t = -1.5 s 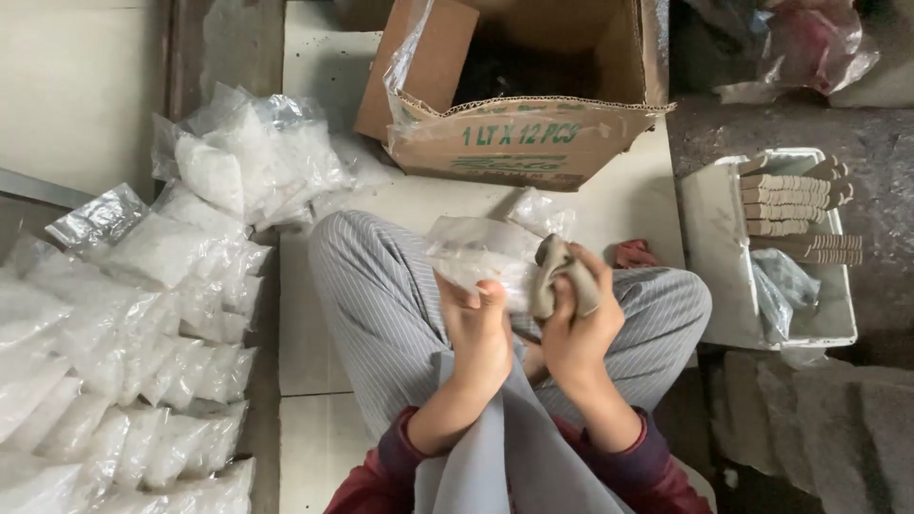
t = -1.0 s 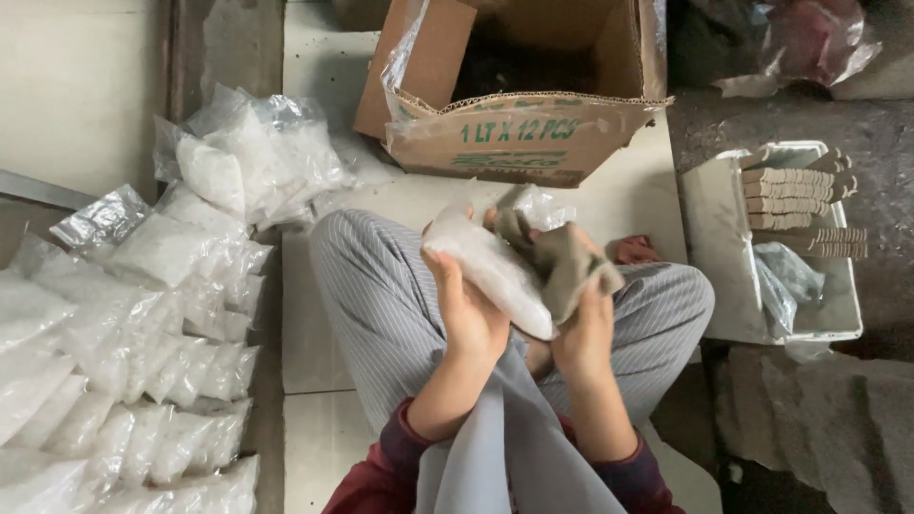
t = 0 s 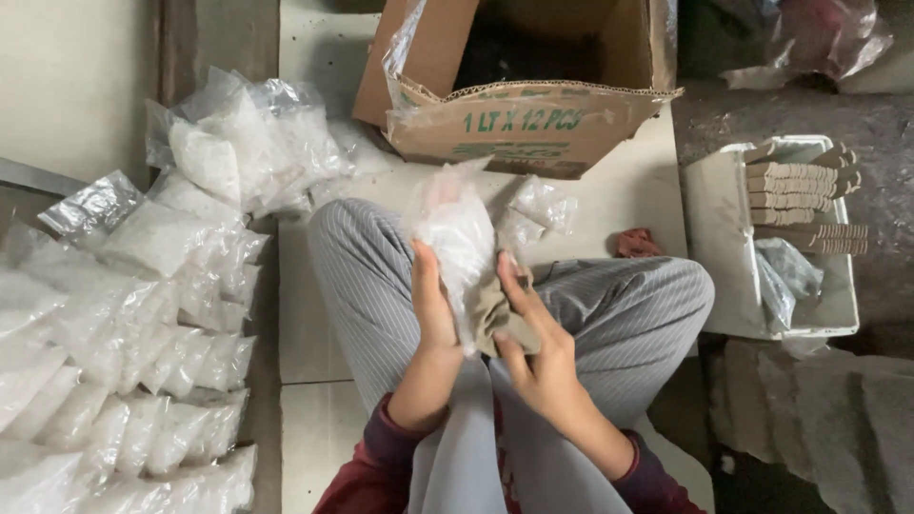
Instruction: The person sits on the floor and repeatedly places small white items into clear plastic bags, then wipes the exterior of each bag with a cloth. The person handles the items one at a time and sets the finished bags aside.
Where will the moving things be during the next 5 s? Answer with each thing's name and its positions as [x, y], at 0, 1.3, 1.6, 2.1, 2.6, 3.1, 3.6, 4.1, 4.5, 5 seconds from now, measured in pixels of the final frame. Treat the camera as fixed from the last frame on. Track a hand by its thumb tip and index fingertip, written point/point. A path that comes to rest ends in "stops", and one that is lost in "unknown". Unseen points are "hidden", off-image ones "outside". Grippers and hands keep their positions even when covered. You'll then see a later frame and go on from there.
olive-grey wiping cloth: [500, 314] [597, 247] [591, 244] [543, 267] [543, 267] [540, 271] [566, 235] [515, 211] [512, 218] [526, 230]
clear bag of white pieces: [457, 250] [530, 262] [529, 256] [526, 255] [516, 259] [507, 254] [509, 256] [497, 265] [499, 269] [512, 258]
left hand: [414, 236]/[438, 209] [523, 265]/[515, 218] [522, 233]/[519, 231] [524, 238]/[523, 238] [516, 234]/[510, 237] [514, 227]/[508, 231] [517, 225]/[515, 230] [513, 241]/[514, 244] [505, 237]/[513, 242] [519, 241]/[518, 240]
right hand: [500, 324]/[504, 265] [570, 234]/[590, 208] [588, 235]/[591, 219] [540, 243]/[537, 256] [524, 255]/[520, 260] [561, 282]/[561, 275] [593, 242]/[607, 250] [514, 265]/[501, 241] [509, 261]/[511, 257] [534, 248]/[534, 238]

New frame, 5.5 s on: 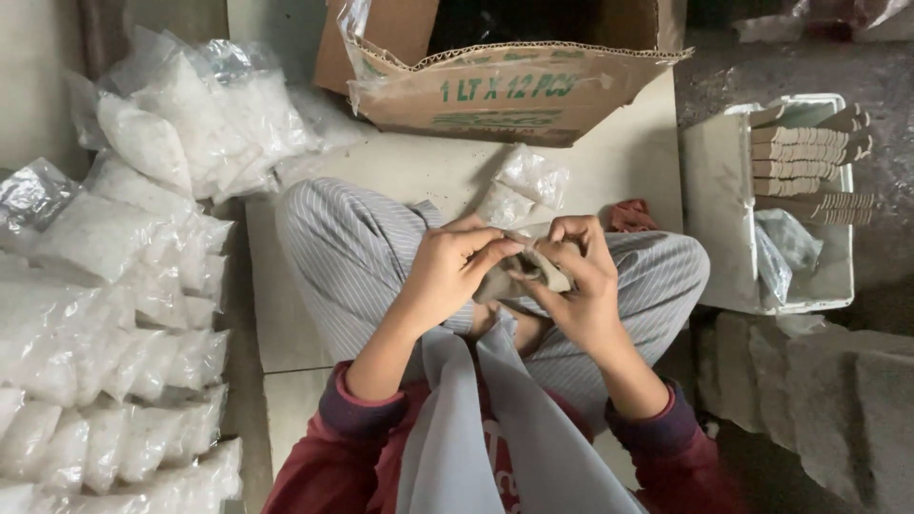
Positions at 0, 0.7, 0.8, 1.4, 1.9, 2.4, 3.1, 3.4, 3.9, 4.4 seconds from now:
olive-grey wiping cloth: [521, 274] [555, 423] [562, 423] [585, 381] [550, 411] [545, 401] [489, 421] [556, 269] [543, 297] [583, 339]
clear bag of white pieces: [507, 264] [506, 327] [508, 329] [507, 321] [475, 318] [503, 351] [493, 320] [493, 290] stops
left hand: [517, 240]/[517, 246] [513, 292]/[524, 306] [523, 296]/[533, 309] [513, 273]/[519, 288] [474, 252]/[486, 277] [505, 280]/[505, 314] [475, 270]/[489, 316] [462, 269]/[483, 314] [455, 257]/[472, 286] [440, 265]/[461, 284]
right hand: [514, 268]/[528, 245] [555, 355]/[553, 338] [557, 357]/[550, 336] [562, 323]/[544, 289] [559, 361]/[533, 349] [531, 321]/[527, 300] [516, 282]/[552, 203] [553, 217]/[563, 184] [505, 306]/[549, 212] [521, 285]/[552, 271]

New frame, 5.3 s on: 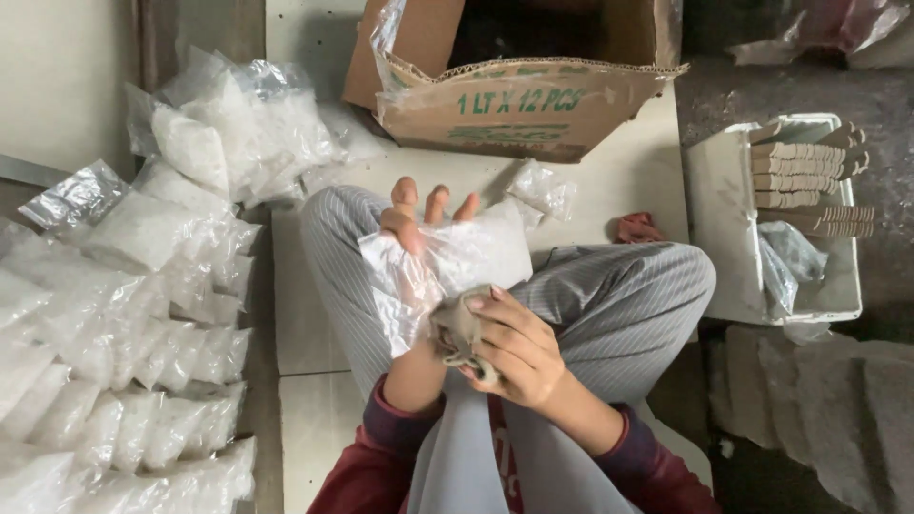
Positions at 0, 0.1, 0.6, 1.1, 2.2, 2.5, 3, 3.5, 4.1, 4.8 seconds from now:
olive-grey wiping cloth: [461, 331] [501, 332] [475, 229] [515, 242] [501, 295] [524, 245] [561, 285] [507, 275] [540, 275] [571, 288]
clear bag of white pieces: [450, 267] [443, 275] [456, 320] [436, 306] [482, 292] [493, 313] [477, 288] [487, 331] [502, 324] [520, 252]
left hand: [398, 241]/[419, 250] [396, 248]/[417, 258] [410, 279]/[449, 306] [343, 269]/[374, 311] [452, 263]/[506, 181] [452, 268]/[505, 195] [426, 245]/[456, 166] [455, 275]/[503, 208] [459, 283]/[503, 217] [473, 245]/[448, 194]
right hand: [455, 366]/[465, 346] [522, 354]/[512, 334] [502, 232]/[475, 205] [532, 226]/[517, 269] [506, 335]/[515, 262] [536, 233]/[554, 162] [583, 285]/[572, 272] [508, 291]/[507, 293] [533, 277]/[530, 280] [539, 279]/[565, 254]

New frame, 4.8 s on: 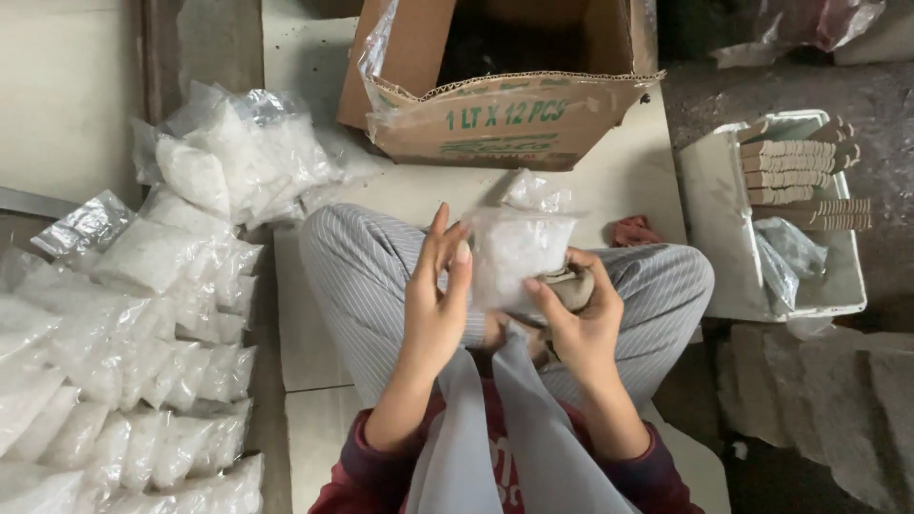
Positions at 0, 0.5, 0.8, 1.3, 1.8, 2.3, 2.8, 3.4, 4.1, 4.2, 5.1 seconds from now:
olive-grey wiping cloth: [567, 290] [534, 294] [522, 246] [550, 282] [548, 323] [543, 305] [571, 300] [509, 329] [153, 477] [151, 485] [547, 263]
clear bag of white pieces: [514, 257] [466, 271] [461, 278] [451, 269] [456, 264] [452, 269] [447, 275] [389, 269] outside outside [49, 300]
left hand: [466, 252]/[439, 204] [410, 286]/[460, 205] [434, 290]/[493, 216] [365, 262]/[383, 198] [341, 251]/[359, 191] [389, 268]/[367, 208] [380, 264]/[367, 207] [373, 273]/[357, 225] outside outside [485, 206]/[474, 191]
right hand: [534, 283]/[559, 256] [520, 322]/[530, 298] [507, 275]/[514, 261] [536, 309]/[540, 297] [611, 276]/[553, 265] [532, 296]/[550, 267] [611, 264]/[582, 238] [497, 269]/[489, 256] [52, 468]/[58, 440] [54, 481]/[63, 450] [554, 220]/[549, 202]

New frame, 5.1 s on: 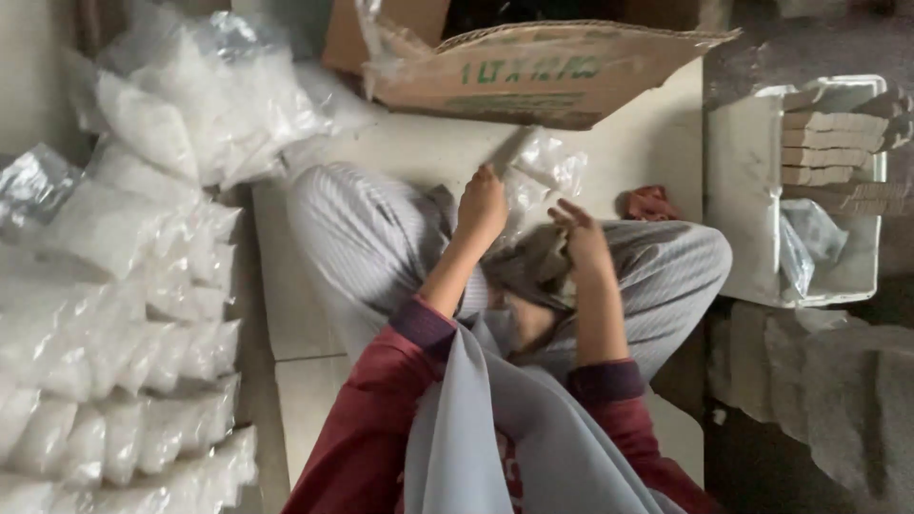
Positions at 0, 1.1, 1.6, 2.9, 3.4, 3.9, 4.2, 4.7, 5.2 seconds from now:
olive-grey wiping cloth: [547, 261] [577, 265] [494, 275] [566, 269] [534, 294] [597, 263] [623, 267] [577, 338] [537, 290]
clear bag of white pieces: [520, 200] [461, 138] [511, 176] [486, 199] [477, 209] [486, 246] [504, 247] [474, 208] [518, 201]
left hand: [497, 190]/[488, 172] [441, 131]/[444, 117] [513, 192]/[496, 157] [508, 224]/[463, 185] [496, 229]/[441, 186] [522, 274]/[454, 230] [536, 275]/[469, 227] [496, 228]/[441, 181] [494, 205]/[488, 204]
right hand: [564, 219]/[562, 198] [627, 240]/[595, 227] [539, 273]/[527, 214] [604, 233]/[597, 228] [550, 282]/[542, 265] [573, 231]/[591, 239] [620, 230]/[629, 234] [601, 255]/[572, 245] [568, 227]/[564, 245]

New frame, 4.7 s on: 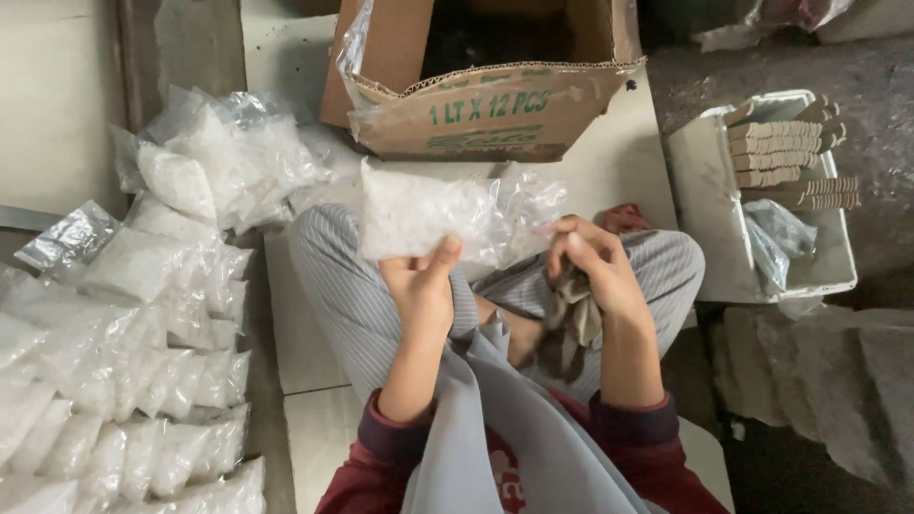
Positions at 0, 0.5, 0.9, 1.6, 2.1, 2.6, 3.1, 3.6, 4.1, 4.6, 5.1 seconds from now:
olive-grey wiping cloth: [567, 317] [526, 283] [506, 275] [498, 280] [498, 280] [511, 272] [521, 262] [513, 271] [501, 214] [506, 209] [551, 259]
clear bag of white pieces: [443, 217] [493, 207] [496, 234] [478, 232] [477, 234] [475, 234] [476, 234] [475, 236] [475, 229] [482, 238] [512, 254]
left hand: [462, 228]/[404, 198] [469, 215]/[467, 217] [485, 219]/[483, 241] [473, 235]/[457, 215] [463, 238]/[473, 236] [476, 262]/[477, 230] [474, 263]/[478, 228] [474, 270]/[476, 225] [477, 264]/[476, 217] [471, 254]/[485, 217] [511, 250]/[511, 232]
right hand: [568, 232]/[544, 232] [539, 217]/[541, 235] [496, 231]/[502, 235] [489, 238]/[492, 245] [494, 244]/[495, 246] [508, 257]/[508, 233] [529, 260]/[537, 246] [530, 222]/[536, 213] [482, 243]/[470, 238] [486, 239]/[485, 238] [534, 235]/[521, 234]

